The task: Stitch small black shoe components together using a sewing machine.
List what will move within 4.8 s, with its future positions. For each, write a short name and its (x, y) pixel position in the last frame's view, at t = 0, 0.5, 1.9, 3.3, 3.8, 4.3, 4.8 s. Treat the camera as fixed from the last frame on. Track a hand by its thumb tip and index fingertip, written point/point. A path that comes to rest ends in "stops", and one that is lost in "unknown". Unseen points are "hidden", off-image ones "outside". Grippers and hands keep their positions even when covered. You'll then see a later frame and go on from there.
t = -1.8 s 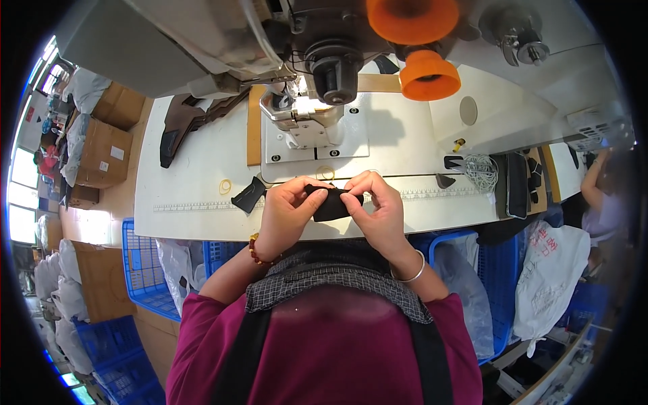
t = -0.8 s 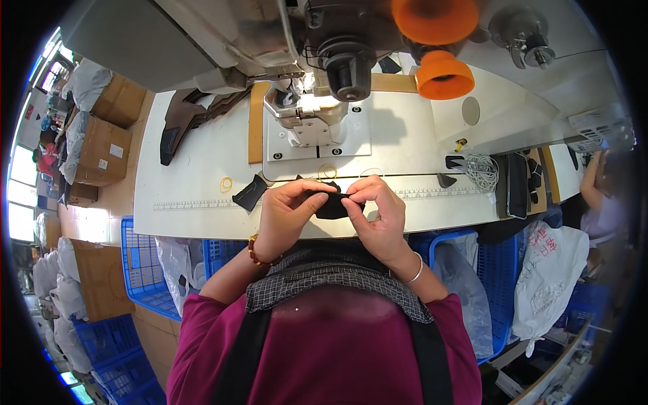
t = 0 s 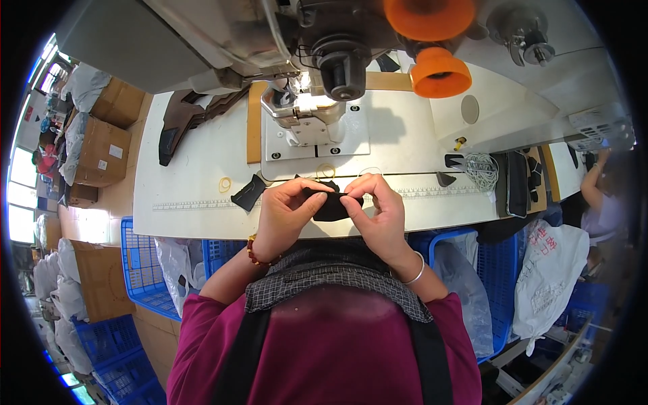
small black shoe piece: (249, 193) (249, 193) (249, 193) (255, 193) (240, 194) (249, 204) (275, 207)
small black shoe piece: (330, 207) (311, 216) (245, 222) (265, 220) (273, 218) (277, 183) (347, 181)
left hand: (322, 197)/(329, 192) (304, 209)/(309, 202) (239, 223)/(238, 207) (253, 196)/(244, 189) (239, 196)/(234, 193) (246, 206)/(246, 200) (274, 209)/(270, 194)
right hand: (341, 200)/(352, 197) (324, 216)/(332, 208) (293, 202)/(290, 200) (279, 208)/(268, 201) (282, 215)/(286, 188) (280, 190)/(276, 153) (352, 184)/(356, 153)

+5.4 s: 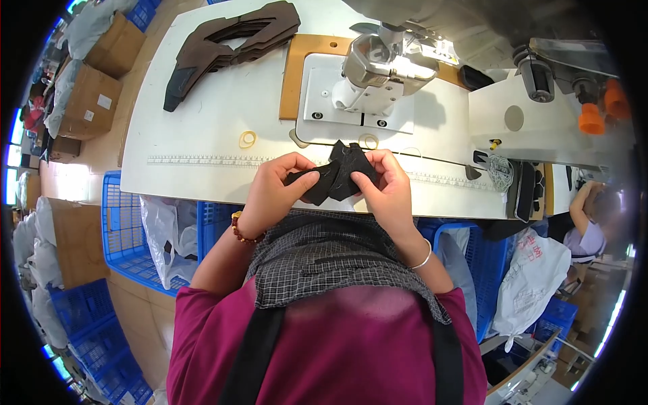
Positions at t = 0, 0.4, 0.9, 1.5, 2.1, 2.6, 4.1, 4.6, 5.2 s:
small black shoe piece: (317, 183) (309, 176) (317, 185) (321, 182) (307, 186) (305, 183) (337, 155) (341, 159) (343, 166)
small black shoe piece: (353, 171) (369, 174) (335, 186) (331, 180) (313, 186) (311, 184) (343, 163) (346, 165) (346, 174)
left hand: (314, 176)/(313, 173) (302, 166)/(305, 171) (322, 177)/(321, 179) (314, 178)/(324, 166) (292, 194)/(298, 179) (290, 187)/(290, 177) (328, 162)/(342, 151) (335, 170)/(344, 156) (334, 171)/(345, 159)
right hand: (353, 176)/(359, 162) (372, 172)/(377, 165) (335, 202)/(337, 190) (339, 201)/(349, 178) (327, 189)/(327, 182) (326, 188)/(326, 179) (342, 186)/(355, 161) (351, 179)/(361, 157) (361, 169)/(366, 162)

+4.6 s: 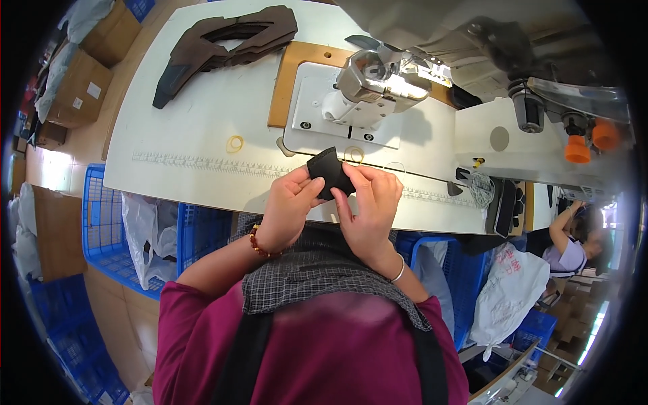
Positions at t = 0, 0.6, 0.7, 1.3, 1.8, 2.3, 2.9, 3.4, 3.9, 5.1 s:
small black shoe piece: (327, 170) (329, 176) (329, 176) (329, 185) (327, 182) (327, 181) (334, 176) (338, 171) (336, 159) (300, 194)
small black shoe piece: (332, 176) (332, 184) (333, 185) (356, 174) (341, 178) (342, 177) (343, 177) (345, 179) (346, 179) (307, 204)
left hand: (320, 180)/(330, 167) (319, 181)/(331, 170) (319, 179)/(335, 169) (321, 175)/(340, 169) (322, 174)/(342, 167) (322, 173)/(343, 167) (327, 179)/(345, 169) (330, 184)/(345, 173) (327, 175)/(346, 168) (288, 205)/(297, 198)
right hand: (336, 190)/(348, 169) (346, 181)/(352, 175) (348, 182)/(352, 177) (364, 177)/(368, 172) (352, 177)/(357, 175) (352, 176)/(356, 174) (352, 178)/(357, 174) (352, 181)/(358, 176) (355, 178)/(363, 175) (319, 200)/(320, 190)

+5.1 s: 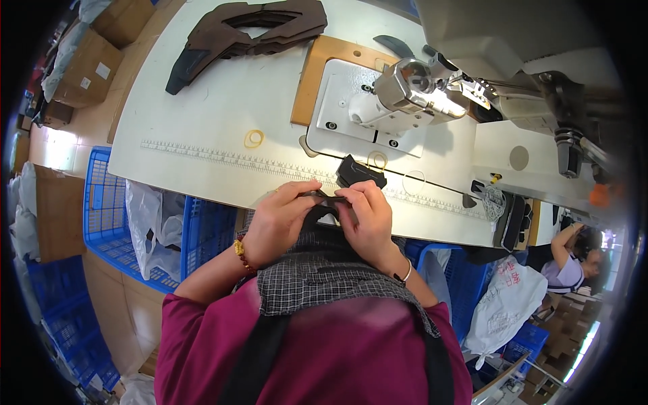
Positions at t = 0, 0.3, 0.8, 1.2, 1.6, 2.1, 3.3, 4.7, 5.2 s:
small black shoe piece: (320, 196) (324, 193) (324, 194) (342, 195) (334, 198) (331, 168) (352, 178) (338, 175) (313, 178)
small black shoe piece: (327, 207) (327, 205) (327, 204) (345, 195) (339, 204) (355, 195) (359, 183) (346, 183) (324, 199)
left hand: (307, 207)/(317, 200) (307, 206)/(319, 197) (309, 207)/(321, 200) (316, 211)/(331, 202) (311, 207)/(327, 199) (316, 170)/(330, 162) (336, 170)/(355, 172) (323, 177)/(337, 173) (297, 187)/(317, 183)
right hand: (339, 203)/(341, 194) (340, 202)/(342, 190) (344, 201)/(344, 190) (351, 199)/(360, 196) (345, 199)/(347, 193) (356, 207)/(366, 203) (362, 186)/(367, 167) (349, 199)/(360, 174) (327, 204)/(331, 190)

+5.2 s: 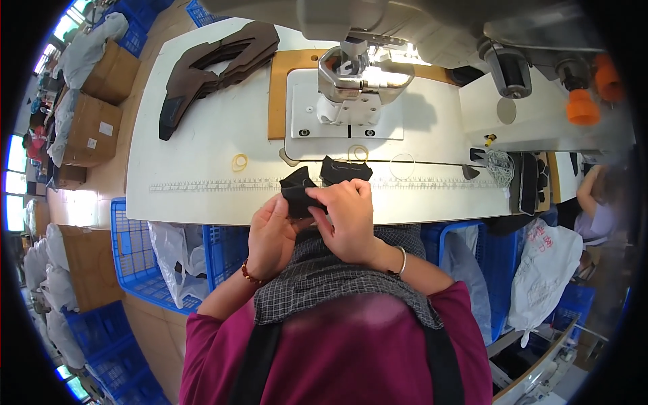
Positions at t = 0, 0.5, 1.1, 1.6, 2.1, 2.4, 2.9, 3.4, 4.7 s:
small black shoe piece: (297, 186) (258, 198) (255, 203) (272, 197) (276, 201) (307, 215) (348, 226) (375, 213) (372, 202)
small black shoe piece: (302, 204) (284, 226) (286, 191) stops
stitched black shoe pieces: (345, 171) (345, 171) (343, 176) (341, 176) (346, 177) (343, 179) (348, 181) (380, 172) (374, 150)
left hand: (283, 198)/(302, 190) (238, 199)/(253, 195) (237, 198)/(252, 193) (257, 190)/(261, 188) (261, 195)/(268, 193) (293, 209)/(299, 204) (335, 223)/(340, 217) (357, 208)/(366, 200) (352, 194)/(366, 187)
right hand: (315, 208)/(310, 193) (302, 221)/(295, 215) (355, 180)/(356, 162) (356, 180)/(359, 169) (362, 180)/(366, 171) (359, 182)/(356, 164) (362, 188)/(364, 177) (389, 186)/(394, 161) (388, 162)/(400, 141)

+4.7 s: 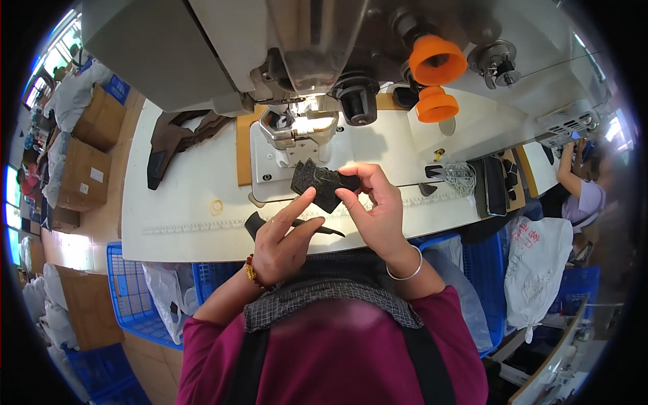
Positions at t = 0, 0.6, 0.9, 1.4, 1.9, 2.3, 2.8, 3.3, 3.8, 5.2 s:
small black shoe piece: (326, 230) (325, 228) (324, 226) (318, 222) (319, 227) (285, 230) (280, 219) (301, 211) (301, 206) (240, 214)
stitched black shoe pieces: (323, 185) (316, 177) (319, 176) (316, 170) (315, 174) (300, 206) (313, 195) (311, 199) (316, 194) (306, 224)
left hand: (309, 225)/(318, 218) (305, 218)/(316, 212) (304, 217)/(316, 210) (300, 215)/(311, 207) (301, 219)/(310, 212) (271, 221)/(284, 214) (267, 211)/(284, 208) (289, 202)/(300, 195) (290, 201)/(307, 195) (226, 219)/(234, 212)
right hand: (335, 193)/(343, 173) (334, 182)/(340, 175) (336, 173)/(339, 165) (335, 174)/(333, 160) (335, 177)/(334, 166) (313, 208)/(303, 194) (317, 202)/(319, 195) (313, 208)/(314, 202) (320, 195)/(322, 194) (315, 219)/(308, 206)

